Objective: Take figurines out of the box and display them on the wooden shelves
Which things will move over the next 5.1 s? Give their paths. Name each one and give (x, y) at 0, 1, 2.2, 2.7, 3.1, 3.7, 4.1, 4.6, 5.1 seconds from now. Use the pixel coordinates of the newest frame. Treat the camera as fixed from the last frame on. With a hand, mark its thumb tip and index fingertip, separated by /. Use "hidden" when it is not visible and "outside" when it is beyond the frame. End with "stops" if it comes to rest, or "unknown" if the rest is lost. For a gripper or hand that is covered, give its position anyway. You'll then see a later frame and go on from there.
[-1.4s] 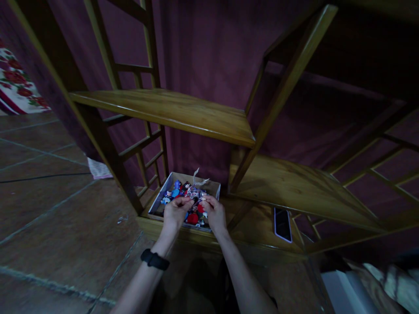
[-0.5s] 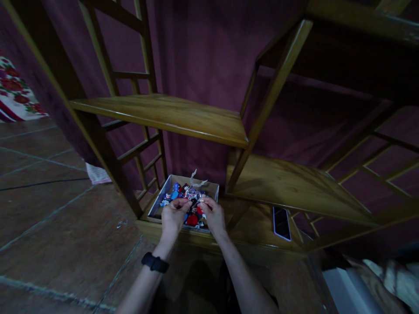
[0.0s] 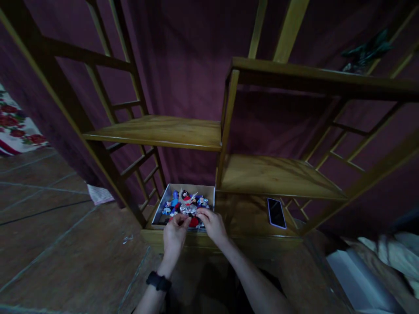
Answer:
clear glass deer figurine: (189, 208) (202, 264) (341, 279) (348, 211) (385, 215) (340, 197) (399, 161) outside outside
left hand: (190, 218)/(188, 219) (210, 285)/(207, 266) outside (346, 270)/(316, 236) (368, 263)/(331, 231) (329, 237)/(305, 216) (394, 208)/(352, 188) outside/(397, 137) outside/(393, 146)
right hand: (199, 215)/(195, 212) outside/(206, 310) outside outside/(401, 270) outside outside/(400, 256) outside unknown

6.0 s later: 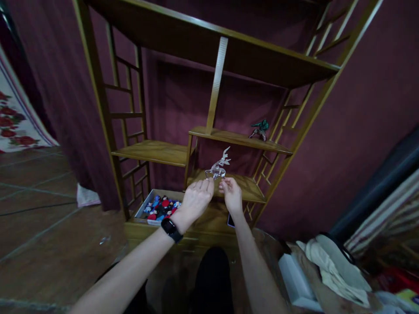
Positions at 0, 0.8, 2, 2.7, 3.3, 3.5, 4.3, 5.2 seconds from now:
clear glass deer figurine: (218, 171) (213, 183) (201, 184) (203, 190) (205, 187) (205, 188) (211, 190) (207, 189)
left hand: (209, 189)/(214, 180) (200, 200)/(206, 194) (204, 198)/(202, 197) (205, 205)/(206, 204) (207, 204)/(206, 200) (208, 204)/(207, 200) (211, 207)/(210, 205) (206, 201)/(205, 199)
right hand: (223, 182)/(222, 181) (213, 194)/(212, 193) (210, 201)/(208, 199) (214, 198)/(212, 198) (213, 198)/(212, 200) (211, 199)/(211, 201) (217, 198)/(218, 196) (214, 197)/(211, 194)

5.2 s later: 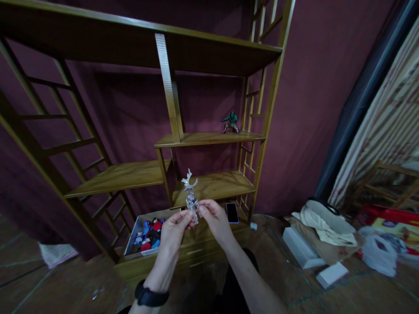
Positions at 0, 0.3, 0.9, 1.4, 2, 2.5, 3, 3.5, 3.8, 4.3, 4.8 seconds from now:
left hand: (194, 214)/(194, 212) (197, 214)/(196, 212) (197, 216)/(196, 212) (197, 214)/(194, 210) (195, 214)/(191, 210) (190, 211)/(190, 212) (184, 211)/(183, 212) (181, 211)/(178, 203) (186, 209)/(184, 205) (188, 210)/(187, 207) (187, 209)/(186, 203)
right hand: (201, 208)/(198, 205) (204, 205)/(200, 206) (206, 206)/(201, 209) (206, 205)/(204, 200) (207, 206)/(203, 201) (204, 208)/(199, 204) (199, 212)/(196, 208) (209, 207)/(206, 204) stops

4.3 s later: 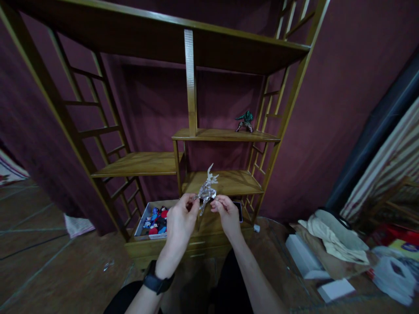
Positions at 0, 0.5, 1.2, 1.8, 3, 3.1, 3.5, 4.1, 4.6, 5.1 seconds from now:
clear glass deer figurine: (208, 192) (206, 191) (209, 190) (210, 192) (220, 182) (226, 177) (232, 153) (228, 113) (222, 109) (218, 116)
left hand: (198, 201)/(197, 198) (198, 201)/(196, 195) (206, 205)/(205, 199) (207, 203)/(206, 203) (220, 198)/(216, 194) (225, 195)/(221, 190) (230, 169)/(228, 165) (226, 125)/(222, 125) (219, 122)/(217, 121) (213, 127)/(213, 124)
right hand: (217, 203)/(214, 201) (216, 203)/(214, 199) (218, 204)/(217, 201) (219, 204)/(218, 202) (236, 195)/(232, 191) (240, 191)/(236, 186) (247, 167)/(243, 162) (237, 126)/(235, 124) (228, 121)/(228, 121) (223, 125)/(224, 124)

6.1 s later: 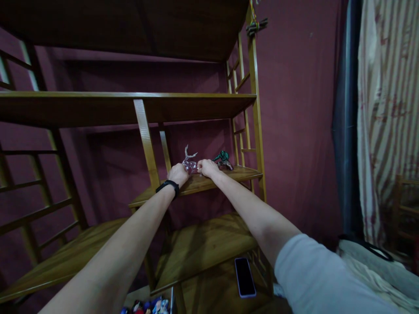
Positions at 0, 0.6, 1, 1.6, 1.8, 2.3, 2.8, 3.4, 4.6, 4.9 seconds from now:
left hand: (189, 177)/(187, 173) (191, 177)/(188, 175) (192, 177)/(189, 174) (191, 176)/(186, 175) (188, 176)/(187, 174) (188, 176)/(188, 175) (188, 175)/(187, 175) (191, 175)/(190, 174) outside outside
right hand: (198, 172)/(199, 170) (200, 175)/(201, 173) (200, 175)/(201, 174) (201, 176)/(201, 174) (201, 175)/(201, 174) (201, 175)/(201, 173) (200, 176)/(201, 174) (203, 174)/(203, 172) outside outside

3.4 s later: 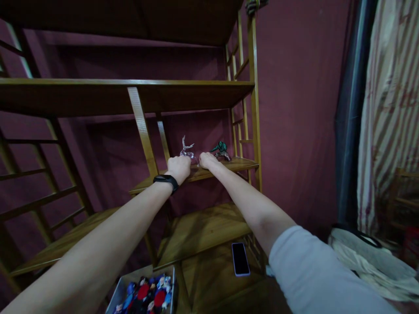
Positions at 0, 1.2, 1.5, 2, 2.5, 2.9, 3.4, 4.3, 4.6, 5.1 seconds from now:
left hand: (188, 165)/(188, 164) outside (125, 307)/(128, 308) (121, 304)/(124, 304) (119, 308)/(122, 308) outside/(119, 312) outside outside (127, 313)/(127, 312) (141, 301)/(144, 300)
right hand: (201, 164)/(201, 162) outside (156, 302)/(150, 307) (163, 285)/(159, 288) (161, 297)/(157, 292) (156, 303)/(154, 299) (158, 293)/(156, 299) unknown

